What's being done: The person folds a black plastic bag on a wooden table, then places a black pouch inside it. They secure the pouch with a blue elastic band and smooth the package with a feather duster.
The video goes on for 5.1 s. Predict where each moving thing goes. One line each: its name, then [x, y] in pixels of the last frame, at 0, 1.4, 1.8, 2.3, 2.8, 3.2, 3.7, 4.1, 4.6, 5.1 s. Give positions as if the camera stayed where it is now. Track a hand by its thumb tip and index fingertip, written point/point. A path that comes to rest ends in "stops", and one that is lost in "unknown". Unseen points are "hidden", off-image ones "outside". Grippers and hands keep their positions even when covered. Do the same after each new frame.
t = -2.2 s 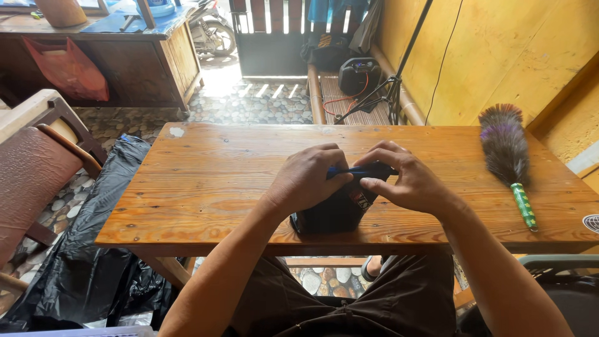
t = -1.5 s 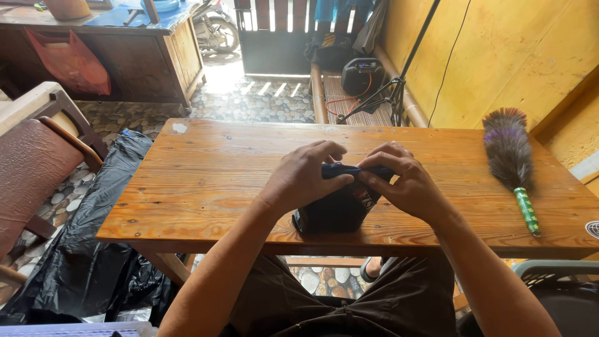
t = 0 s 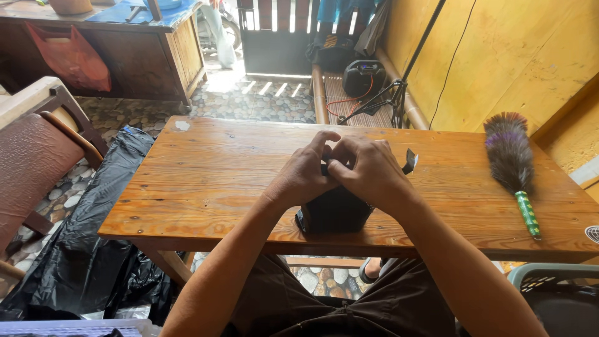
left hand: [345, 180]/[341, 138] [349, 177]/[343, 160] [347, 176]/[343, 160] [347, 173]/[345, 162] [336, 161]/[347, 142] [332, 162]/[341, 159] [330, 165]/[335, 165] [331, 166]/[339, 167] [336, 165]/[341, 167] [345, 164]/[351, 166]
right hand: [327, 163]/[331, 163] [364, 183]/[362, 169] [358, 185]/[355, 167] [358, 185]/[359, 173] [357, 185]/[358, 174] [357, 184]/[358, 173] stops

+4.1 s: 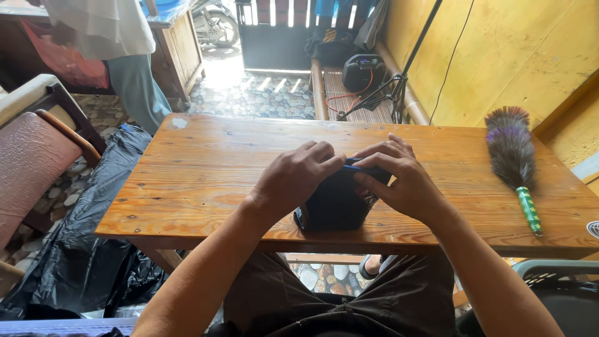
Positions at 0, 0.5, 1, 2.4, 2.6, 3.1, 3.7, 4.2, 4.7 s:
black zippered pouch: [338, 197] [337, 196] [338, 197] [342, 197] [343, 197] [350, 195] [351, 195] [351, 199] [352, 201]
left hand: [328, 164]/[336, 165] [333, 163]/[338, 165] [342, 161]/[349, 164] [350, 159]/[361, 158] [356, 160]/[369, 156] [356, 164]/[370, 156] [362, 166]/[371, 155] [367, 165]/[383, 154] [372, 170]/[392, 151]
right hand: [356, 180]/[355, 170] [355, 181]/[357, 166] [356, 177]/[358, 169] [371, 174]/[367, 168] [371, 175]/[368, 168] [375, 172]/[389, 152] [381, 171]/[381, 160] [379, 172]/[381, 164] [380, 175]/[390, 146]

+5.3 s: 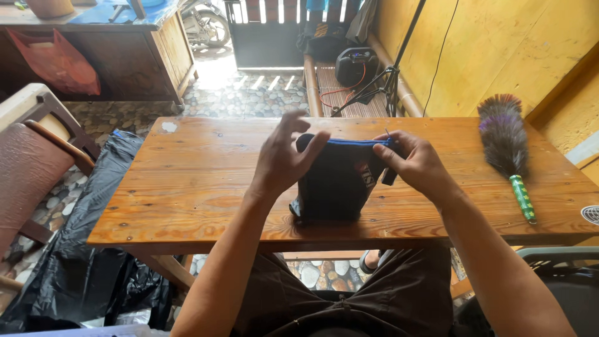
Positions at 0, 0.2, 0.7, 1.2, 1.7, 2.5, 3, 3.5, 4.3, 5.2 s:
black zippered pouch: [338, 179] [340, 170] [355, 160] [342, 162] stops
left hand: [327, 138]/[305, 113] [331, 152]/[320, 151] [332, 135]/[315, 129] [313, 131]/[310, 149] [318, 136]/[312, 144] [317, 131]/[312, 142] [333, 147]/[311, 145] [338, 150]/[313, 143] [324, 141]/[321, 145] [318, 137]/[317, 156]
right hand: [373, 149]/[373, 141] [377, 138]/[376, 136] [363, 137]/[368, 141] [361, 142]/[359, 152] [358, 150]/[357, 158] [360, 147]/[364, 158] [356, 149]/[361, 158] [328, 132]/[333, 119] [328, 133]/[337, 142] [332, 121]/[342, 140]

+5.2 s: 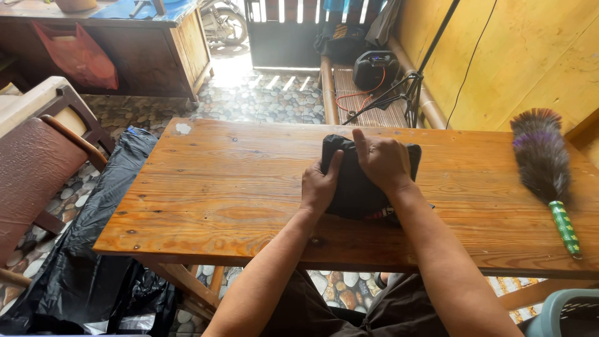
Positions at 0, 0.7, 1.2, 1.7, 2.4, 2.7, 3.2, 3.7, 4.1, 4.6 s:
black zippered pouch: [365, 181] [362, 188] [365, 187] [365, 187] [365, 187] [365, 187] [369, 187] [379, 172] [389, 173] [384, 172]
feather duster with green handle: [548, 179] [548, 179] [548, 179] [539, 182] [397, 203] [497, 182] [501, 174] stops
left hand: [341, 149]/[338, 168] [341, 157]/[332, 154] [345, 163]/[336, 159] [337, 164]/[334, 155] [328, 175]/[332, 162] [336, 162]/[327, 152] [338, 161]/[329, 151] [353, 163]/[341, 143] [349, 192]/[359, 164] [365, 188]/[357, 170]
right hand: [358, 133]/[366, 152] [342, 160]/[339, 146] [411, 140]/[421, 129] [541, 215]/[558, 214] [448, 251]/[436, 216] [511, 200]/[522, 197] [395, 166]/[406, 167] [402, 166]/[410, 150] [417, 191]/[419, 166] [506, 206]/[528, 195]

